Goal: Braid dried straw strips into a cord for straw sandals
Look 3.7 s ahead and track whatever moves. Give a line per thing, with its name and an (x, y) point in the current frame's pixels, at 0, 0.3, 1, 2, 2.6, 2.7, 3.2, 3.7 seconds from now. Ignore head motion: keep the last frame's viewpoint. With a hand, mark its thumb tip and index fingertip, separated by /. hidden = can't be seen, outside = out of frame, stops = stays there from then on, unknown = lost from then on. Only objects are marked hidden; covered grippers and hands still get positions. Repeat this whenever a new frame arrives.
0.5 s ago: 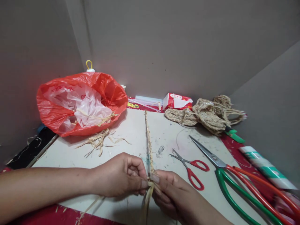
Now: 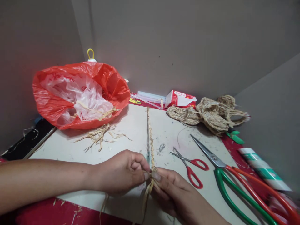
left hand: (154, 177)/(149, 175) (147, 176)/(143, 181) (151, 191)/(153, 194) (156, 191)/(159, 197) (153, 176)/(145, 187) (154, 176)/(145, 186) (158, 174)/(146, 184) (157, 180)/(147, 188)
right hand: (152, 170)/(161, 195) (149, 174)/(152, 190) (148, 172)/(155, 199) (146, 175)/(148, 192) (149, 176)/(145, 190) (149, 177)/(143, 189) (150, 180)/(153, 195) (146, 193)/(152, 212)

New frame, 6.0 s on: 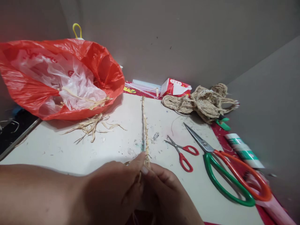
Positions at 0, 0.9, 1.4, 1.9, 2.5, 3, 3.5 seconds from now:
braided straw cord: (146, 136) (140, 135) (141, 135) (142, 138) (140, 142) (135, 143) (137, 142)
small red-handled scissors: (180, 149) (180, 149) (180, 149) (180, 149) (179, 148) (176, 147) (191, 166)
left hand: (144, 179)/(152, 166) (141, 169)/(137, 181) (145, 168)/(131, 177) (148, 167)/(143, 185) (144, 172)/(133, 181) (137, 172)/(131, 179) (141, 173)/(133, 180)
right hand: (142, 165)/(136, 178) (135, 172)/(141, 186) (143, 172)/(150, 195) (137, 185)/(131, 176) (193, 160)/(186, 148) (187, 155)/(186, 152) (189, 172)/(184, 172)

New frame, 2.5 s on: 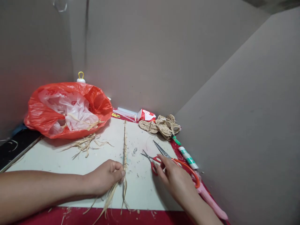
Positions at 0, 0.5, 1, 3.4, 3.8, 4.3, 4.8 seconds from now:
small red-handled scissors: (151, 159) (150, 161) (158, 170) (154, 183) (153, 185) (150, 168) (135, 174)
left hand: (129, 173)/(121, 183) (124, 175)/(120, 183) (127, 175)/(121, 184) (132, 167)/(122, 178) (129, 168)/(120, 179) (130, 168)/(121, 178) (132, 168)/(123, 179)
right hand: (158, 165)/(155, 158) (157, 164)/(156, 163) (156, 173)/(154, 176) (161, 189)/(161, 193) (158, 191)/(158, 194) (146, 178)/(153, 183) (139, 186)/(143, 185)

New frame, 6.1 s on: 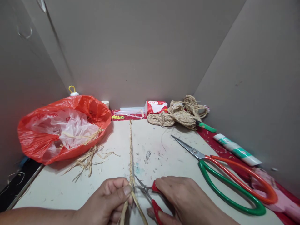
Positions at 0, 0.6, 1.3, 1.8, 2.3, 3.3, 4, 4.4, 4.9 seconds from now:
braided straw cord: (131, 161) (133, 162) (127, 168) (127, 169) (122, 164) (128, 164) (129, 177) (128, 168) (130, 162)
small red-handled scissors: (150, 193) (149, 189) (176, 175) (168, 165) stops
left hand: (131, 186)/(126, 201) (135, 187)/(129, 202) (132, 195)/(127, 204) (131, 192)/(128, 208) (130, 197)/(128, 213) (133, 209)/(134, 222) (104, 214)/(106, 188) (127, 207)/(132, 214) (135, 200)/(129, 214)
right hand: (159, 206)/(163, 205) (153, 196)/(161, 206) (185, 187)/(190, 188) (176, 171)/(180, 176) (131, 190)/(130, 191) (125, 198)/(132, 220) (123, 214)/(132, 222) (126, 202)/(133, 216) (133, 205)/(136, 220)

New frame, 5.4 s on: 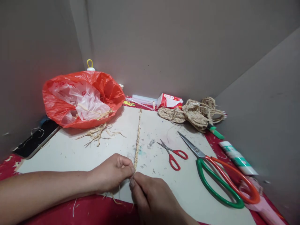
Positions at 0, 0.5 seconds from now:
left hand: (135, 173)/(131, 180) (140, 168)/(132, 180)
right hand: (132, 181)/(136, 195) (126, 203)/(126, 210)

